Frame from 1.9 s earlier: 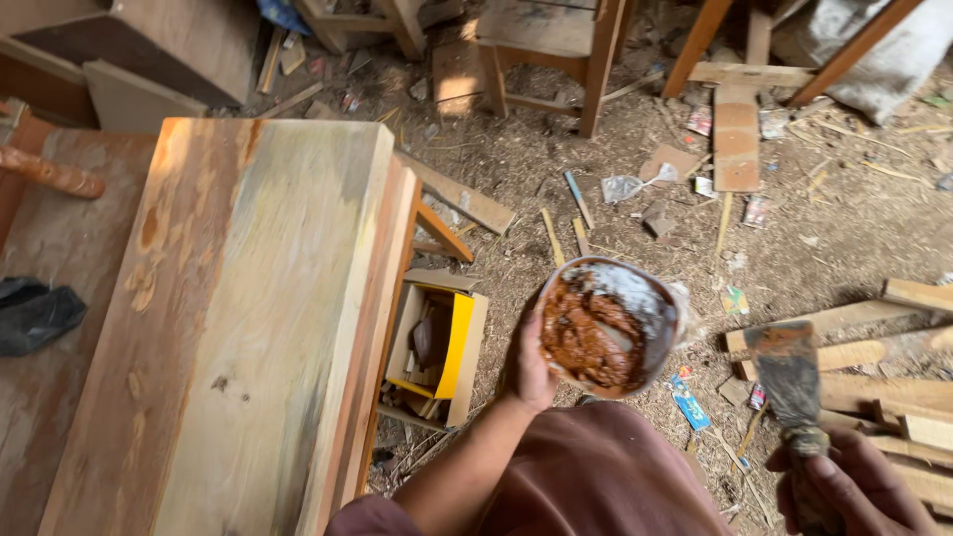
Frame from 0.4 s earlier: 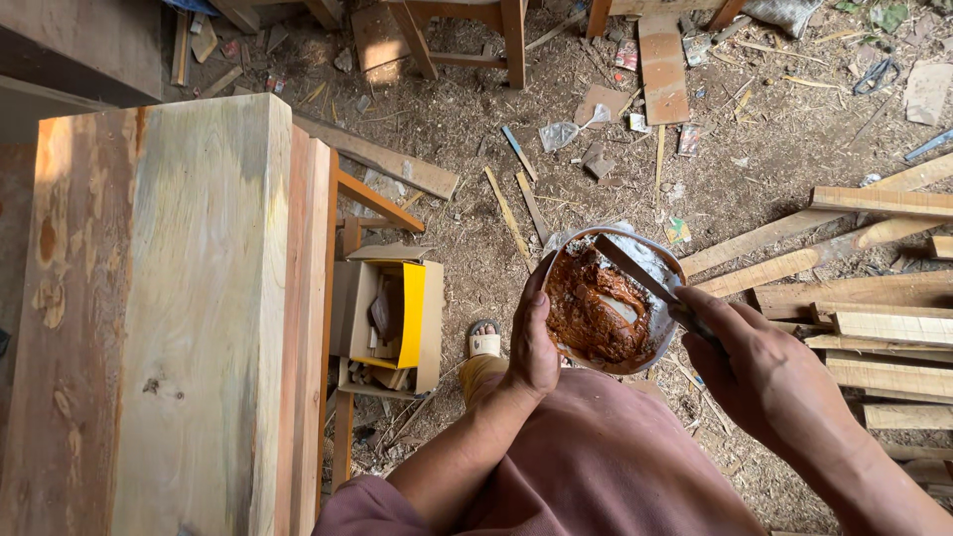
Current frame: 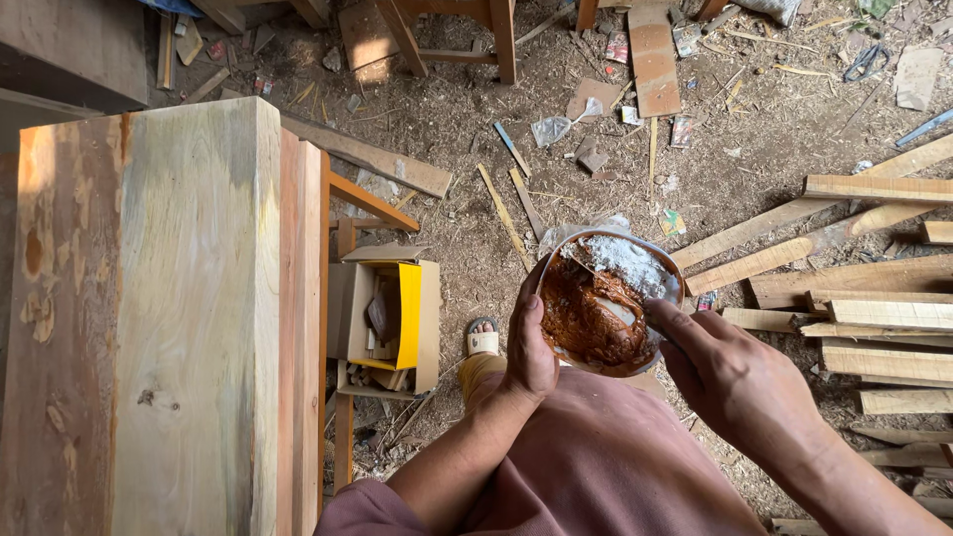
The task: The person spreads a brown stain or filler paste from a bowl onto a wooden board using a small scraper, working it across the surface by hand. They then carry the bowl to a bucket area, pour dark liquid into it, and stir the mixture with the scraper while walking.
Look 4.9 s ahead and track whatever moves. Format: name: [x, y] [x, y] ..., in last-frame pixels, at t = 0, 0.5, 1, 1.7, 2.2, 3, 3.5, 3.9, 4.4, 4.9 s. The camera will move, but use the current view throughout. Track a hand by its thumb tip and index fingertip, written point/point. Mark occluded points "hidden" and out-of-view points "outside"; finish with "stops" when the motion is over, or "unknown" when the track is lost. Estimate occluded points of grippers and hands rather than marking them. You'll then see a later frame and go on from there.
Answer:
bowl of brown paste and white powder: [610, 304] [613, 305] [610, 314] [608, 318] [604, 314] [595, 310] [576, 295] [563, 277] [550, 265] [539, 260]
metal scraper: [633, 298] [631, 292] [620, 315] [626, 312] [663, 325] [652, 346] [660, 322] [652, 334] [647, 320] [618, 330]
left hand: [533, 295]/[553, 253] [531, 297]/[553, 254] [525, 303]/[551, 263] [523, 306]/[551, 266] [518, 305]/[546, 261] [512, 304]/[534, 263] [498, 292]/[522, 250] [488, 269]/[515, 232] [476, 255]/[511, 220] [468, 248]/[504, 216]
right hand: [660, 349]/[646, 299] [660, 340]/[642, 289] [651, 363]/[632, 311] [656, 366]/[645, 314] [695, 380]/[680, 322] [694, 400]/[671, 346] [705, 383]/[691, 333] [690, 367]/[687, 336] [674, 357]/[683, 334] [644, 351]/[650, 328]

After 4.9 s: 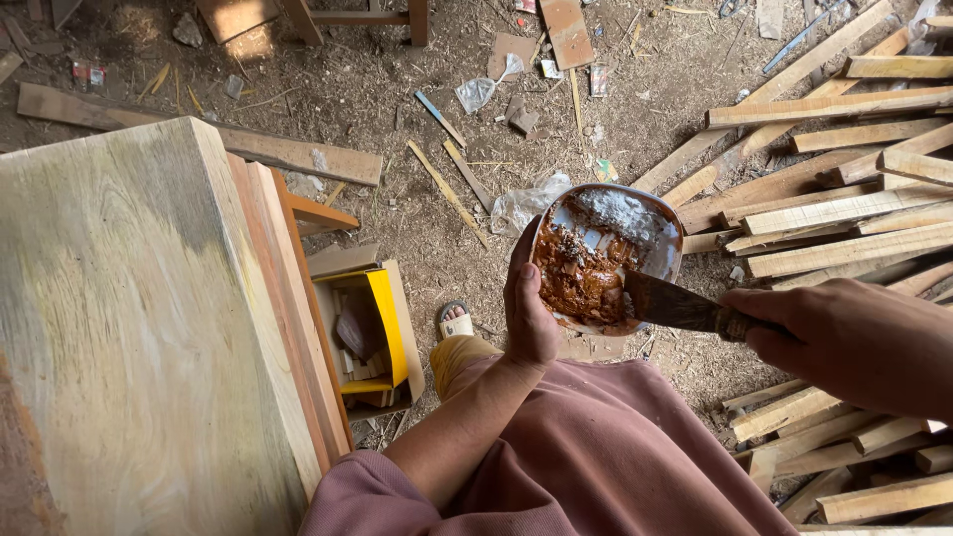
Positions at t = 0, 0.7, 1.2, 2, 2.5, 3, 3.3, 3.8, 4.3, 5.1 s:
bowl of brown paste and white powder: [606, 261] [624, 255] [617, 244] [691, 124] [804, 18] outside outside outside outside outside
metal scraper: [700, 313] [702, 275] [706, 293] [810, 189] outside outside outside outside outside outside
left hand: [525, 264]/[543, 216] [546, 262]/[560, 214] [534, 247]/[549, 199] [614, 124]/[616, 96] outside outside outside outside outside outside
right hand: [746, 332]/[726, 303] [740, 302]/[753, 285] [750, 349]/[731, 296] [837, 240]/[840, 192] outside outside outside outside outside outside

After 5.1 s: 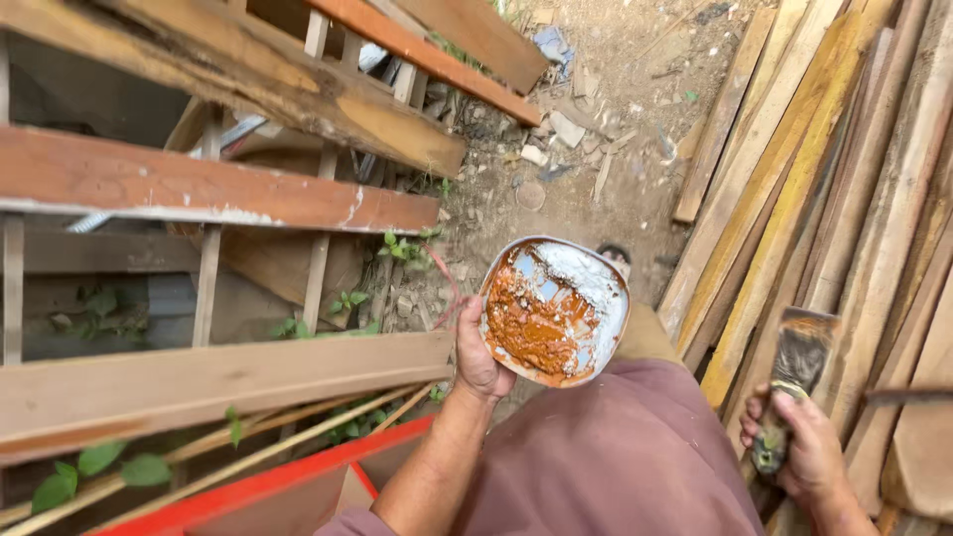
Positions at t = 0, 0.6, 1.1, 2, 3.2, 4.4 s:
bowl of brown paste and white powder: [554, 311] outside outside outside outside outside
metal scraper: [791, 384] outside outside outside outside outside
left hand: [475, 302]/[517, 284] outside outside outside outside outside
right hand: [776, 397]/[753, 391] outside outside outside outside outside

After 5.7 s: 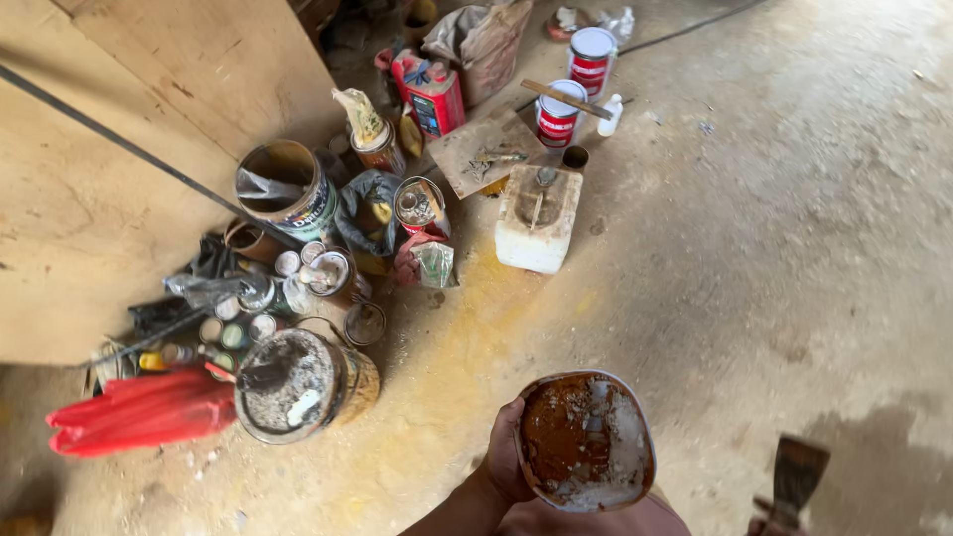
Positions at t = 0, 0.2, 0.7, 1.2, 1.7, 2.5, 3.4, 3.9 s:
bowl of brown paste and white powder: [585, 441] [626, 372] [694, 202] [753, 117] [723, 137] [538, 385] [478, 386] [472, 382]
metal scraper: [791, 494] [785, 321] [650, 178] [670, 140] [656, 172] [498, 453] [455, 428] [449, 426]
stained round lid: [365, 323] [365, 323] [365, 323] [365, 323] [365, 323] [365, 323] [366, 341] [382, 337]
left hand: [521, 396]/[572, 389] [551, 345]/[600, 333] [627, 194]/[654, 189] [696, 140]/[702, 131] [679, 175]/[676, 152] [520, 451]/[506, 417] [457, 437]/[454, 417] [451, 433]/[450, 414]
right hand: [742, 481]/[733, 463] [786, 342]/[774, 339] [718, 189]/[697, 194] [741, 103]/[715, 126] [731, 121]/[728, 145] [574, 237]/[577, 247] [394, 333]/[407, 335] [419, 325]/[429, 327]

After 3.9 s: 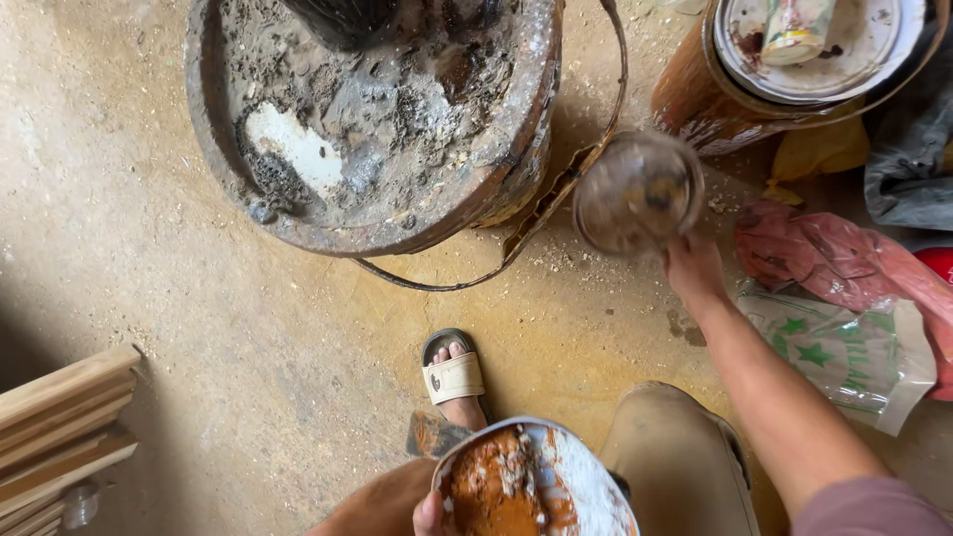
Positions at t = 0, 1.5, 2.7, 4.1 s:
bowl of brown paste and white powder: [533, 488] [533, 457] [588, 373] [595, 369]
metal scraper: [438, 436] [431, 402] [484, 329] [482, 338]
stained round lid: [637, 195] [678, 344] [678, 344] hidden
clear plastic cup of dark liquid: hidden [629, 181] [805, 274] [796, 297]
left hand: [416, 464]/[470, 415] [427, 450]/[472, 405] [495, 359]/[553, 326] [502, 365]/[560, 322]
right hand: [672, 236]/[668, 258] [656, 206]/[648, 193] [901, 315]/[865, 266] [908, 339]/[872, 262]

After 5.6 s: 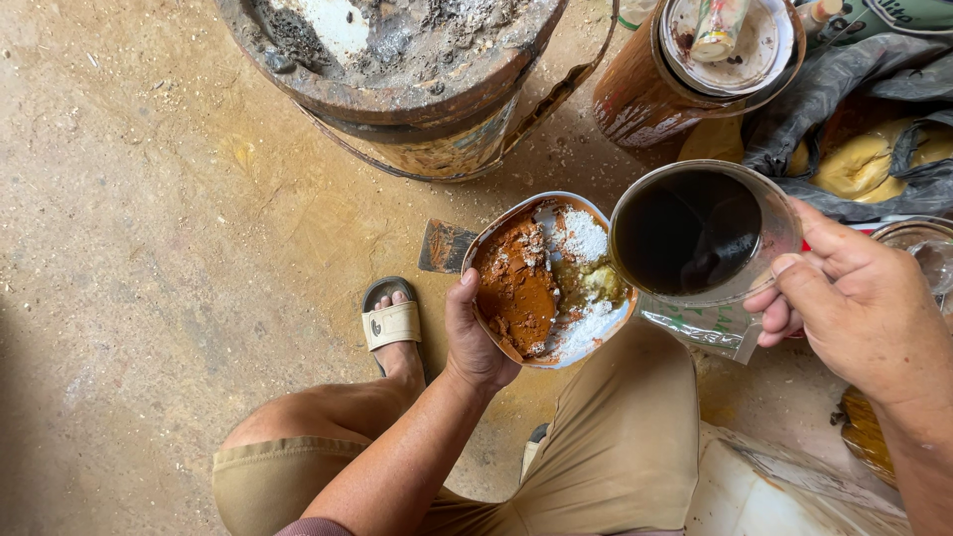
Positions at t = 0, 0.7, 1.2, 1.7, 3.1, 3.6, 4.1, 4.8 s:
bowl of brown paste and white powder: [549, 280] [552, 277] [552, 277] [553, 278] [471, 387] [475, 388] [481, 386] [488, 379]
metal scraper: [447, 249] [450, 245] [449, 245] [449, 245] [361, 340] [365, 339] [372, 336] [375, 328]
stained round lid: [607, 286] [607, 286] [607, 286] [607, 286] [607, 286] [594, 292] [602, 271] [621, 195]
clear plastic cup of dark liquid: [704, 234] [711, 228] [711, 230] [714, 231] [614, 198] [612, 200] [612, 200] hidden
left hand: [470, 271]/[522, 245] [471, 269]/[523, 243] [471, 267]/[524, 241] [472, 269]/[524, 243] [364, 392]/[416, 349] [366, 389]/[419, 349] [372, 386]/[429, 345] [380, 379]/[440, 340]
right hand: [782, 263]/[771, 200] [791, 254]/[770, 199] [789, 256]/[781, 197] [794, 258]/[780, 199] [633, 228]/[636, 209] [618, 268]/[623, 263] [636, 264]/[638, 261] [666, 215]/[664, 221]

